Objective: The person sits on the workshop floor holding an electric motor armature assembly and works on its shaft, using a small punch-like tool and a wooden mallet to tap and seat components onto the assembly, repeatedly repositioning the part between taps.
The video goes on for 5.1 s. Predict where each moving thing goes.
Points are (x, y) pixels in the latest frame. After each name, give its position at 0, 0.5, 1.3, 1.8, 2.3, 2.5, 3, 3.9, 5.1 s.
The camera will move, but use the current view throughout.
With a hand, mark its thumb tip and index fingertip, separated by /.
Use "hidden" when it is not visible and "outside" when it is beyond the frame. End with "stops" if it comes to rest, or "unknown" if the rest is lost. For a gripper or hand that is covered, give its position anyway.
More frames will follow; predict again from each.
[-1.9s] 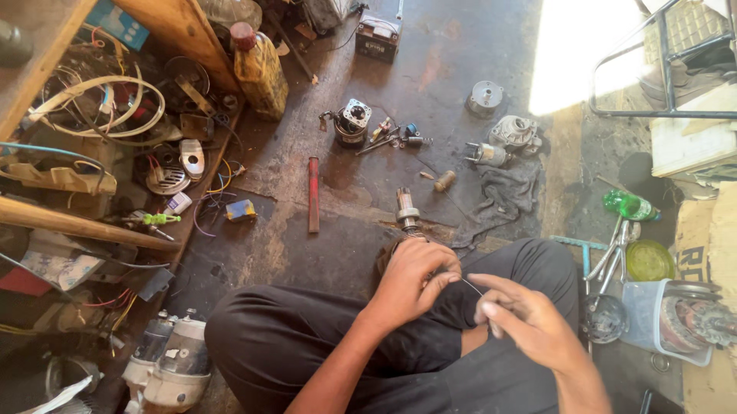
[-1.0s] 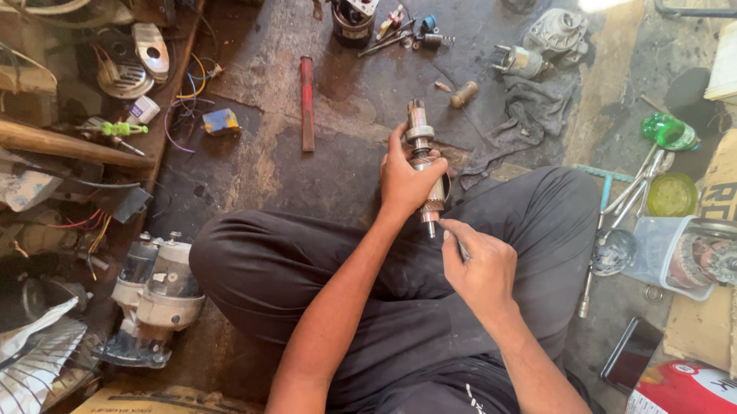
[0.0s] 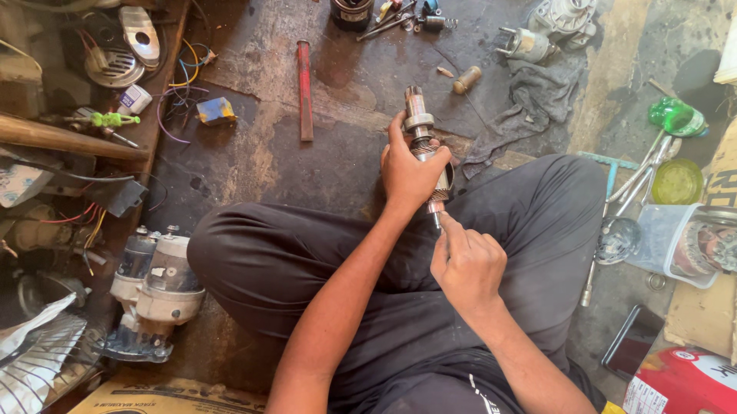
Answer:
thin metal pick: hidden hidden hidden (456, 229) (444, 213) (442, 209) (443, 207) (446, 205) (482, 224)
left hand: (442, 150)/(406, 111) (440, 153)/(402, 116) (442, 153)/(404, 117) (440, 149)/(403, 111) (440, 147)/(406, 110) (438, 146)/(404, 107) (440, 141)/(404, 104) (440, 148)/(402, 111) (452, 148)/(427, 108)
right hand: (445, 231)/(442, 214) (440, 231)/(437, 210) (442, 231)/(438, 213) (449, 221)/(447, 211) (449, 218)/(445, 206) (448, 213)/(443, 201) (450, 206)/(445, 190) (451, 209)/(442, 197) (467, 218)/(468, 207)

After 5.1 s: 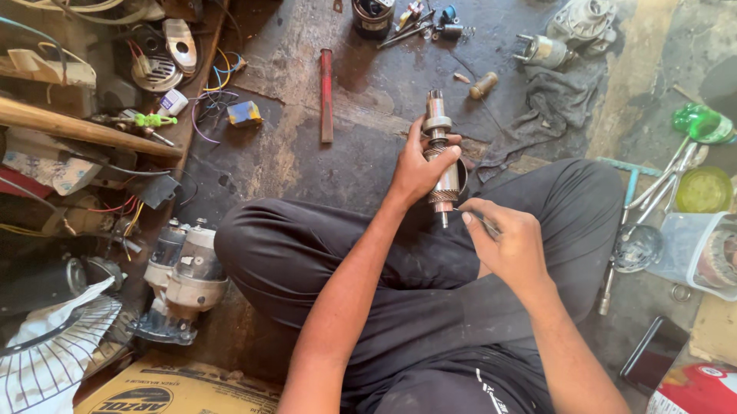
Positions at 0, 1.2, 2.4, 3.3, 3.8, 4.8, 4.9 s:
metal motor armature: (440, 159) (436, 145) stops
thin metal pick: (479, 220) (446, 198) hidden (458, 206) (459, 202) (454, 210) (455, 209)
right hand: (465, 214)/(466, 203) (443, 196)/(443, 185) (440, 211)/(440, 199) (448, 199)/(446, 192) (449, 195)/(449, 188) (450, 204)/(450, 194) (451, 203)/(449, 192)

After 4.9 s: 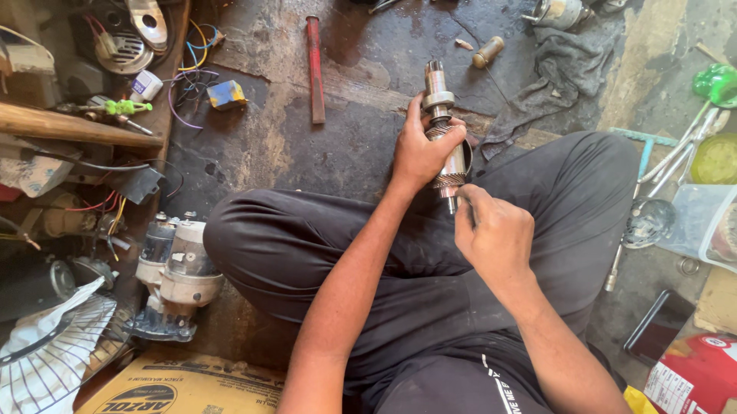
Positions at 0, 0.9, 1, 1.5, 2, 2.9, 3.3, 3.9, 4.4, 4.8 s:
thin metal pick: (468, 208) (468, 201) (467, 202) (470, 207) (481, 194) (477, 198) (474, 202) (469, 209) stops
right hand: (463, 202)/(461, 191) (462, 193)/(462, 184) (463, 194)/(462, 185) (468, 203)/(464, 192) (478, 190)/(481, 182) (471, 188)/(466, 181) (472, 192)/(465, 181) (469, 203)/(463, 189) (463, 207)/(462, 192) (460, 202)/(458, 191)

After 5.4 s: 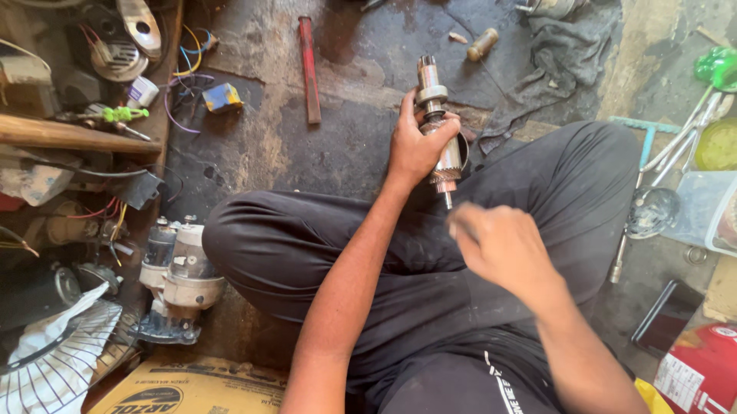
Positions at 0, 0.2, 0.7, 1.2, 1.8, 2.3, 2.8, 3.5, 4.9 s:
metal motor armature: (439, 132) (442, 135) (459, 132) (455, 123) (442, 127) (439, 124) (438, 125) (444, 133) (446, 121)
thin metal pick: (493, 178) (504, 170) (530, 151) (502, 169) (470, 189) (468, 185) (460, 194) (461, 216) (471, 186)
small wooden mallet: (481, 45) (481, 45) (481, 45) (566, 162) (507, 198) (501, 202) (490, 227) (455, 246) (507, 207)
left hand: (454, 123)/(428, 85) (458, 124)/(432, 87) (477, 121)/(449, 82) (472, 112)/(445, 76) (457, 117)/(428, 80) (454, 114)/(424, 77) (453, 115)/(424, 79) (459, 125)/(430, 88) (460, 110)/(432, 72)
right hand: (456, 227)/(457, 222) (505, 182)/(502, 166) (498, 69)/(511, 51) (542, 158)/(539, 157) (479, 191)/(484, 192) (465, 195)/(462, 183) (458, 199)/(457, 195) (453, 219)/(455, 205) (474, 183)/(473, 182)

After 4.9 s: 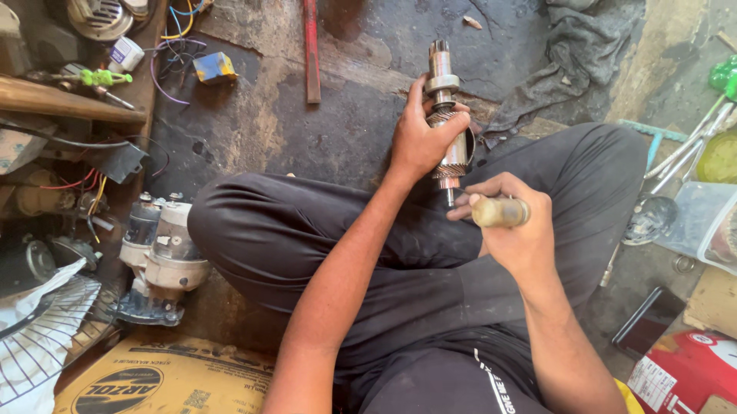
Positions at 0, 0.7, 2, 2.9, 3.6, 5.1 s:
thin metal pick: (466, 193) (459, 189) (466, 182) (465, 204) (466, 216) (487, 200)
small wooden mallet: (500, 213) (481, 225) (500, 200) (487, 255) (479, 266) (547, 216)
right hand: (471, 196)/(470, 194) (465, 206)/(464, 198) (472, 186)/(468, 185) (464, 207)/(464, 204) (456, 207)/(458, 202) (484, 200)/(478, 195)

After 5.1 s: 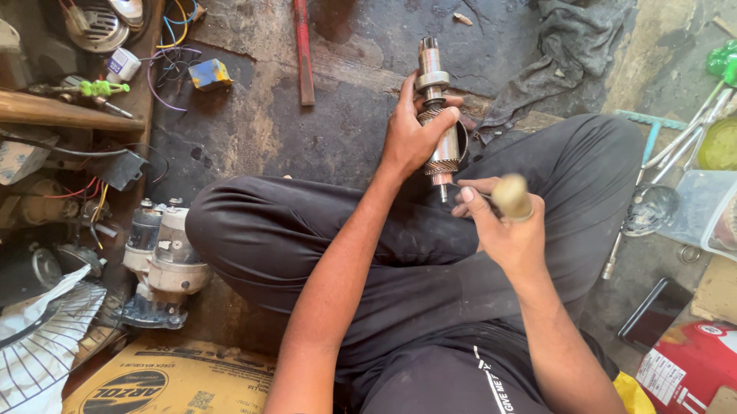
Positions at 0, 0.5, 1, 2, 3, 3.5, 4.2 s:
metal motor armature: (438, 121) (439, 114) (439, 118) (443, 116) (456, 129) (455, 135) (454, 138)
small wooden mallet: (512, 198) (515, 193) (512, 215) (534, 201) (573, 31) stops
dark brown sandpaper strip: (469, 121) (469, 121) (469, 121) (469, 121) (469, 121) (478, 115) (488, 94)
left hand: (453, 112)/(430, 67) (454, 105)/(431, 62) (453, 110)/(429, 65) (456, 108)/(432, 63) (471, 120)/(454, 79) (474, 123)/(454, 81) (474, 125)/(454, 84)
right hand: (469, 191)/(463, 186) (465, 182)/(464, 174) (463, 185)/(463, 177) (467, 189)/(464, 185) (515, 130)/(517, 124) (508, 133)/(509, 123) (510, 112)/(522, 103)

